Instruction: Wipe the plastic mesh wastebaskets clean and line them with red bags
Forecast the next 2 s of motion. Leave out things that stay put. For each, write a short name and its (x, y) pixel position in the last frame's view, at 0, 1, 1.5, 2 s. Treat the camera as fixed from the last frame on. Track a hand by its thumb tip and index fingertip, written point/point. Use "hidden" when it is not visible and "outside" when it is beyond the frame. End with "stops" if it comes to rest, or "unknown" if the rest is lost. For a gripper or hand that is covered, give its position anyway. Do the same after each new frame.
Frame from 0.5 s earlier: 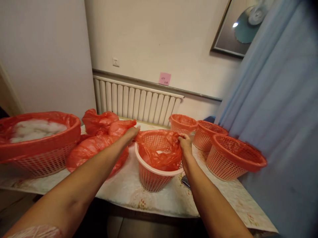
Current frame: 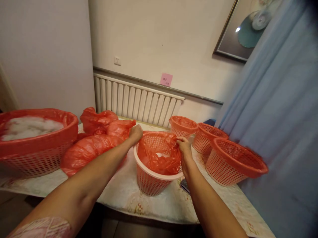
left hand: (144, 128)/(143, 128) (135, 125)/(134, 124) (132, 127)/(132, 124) (148, 155)/(156, 143)
right hand: (177, 140)/(175, 139) (191, 143)/(192, 141) (194, 144)/(193, 143) (169, 162)/(168, 139)

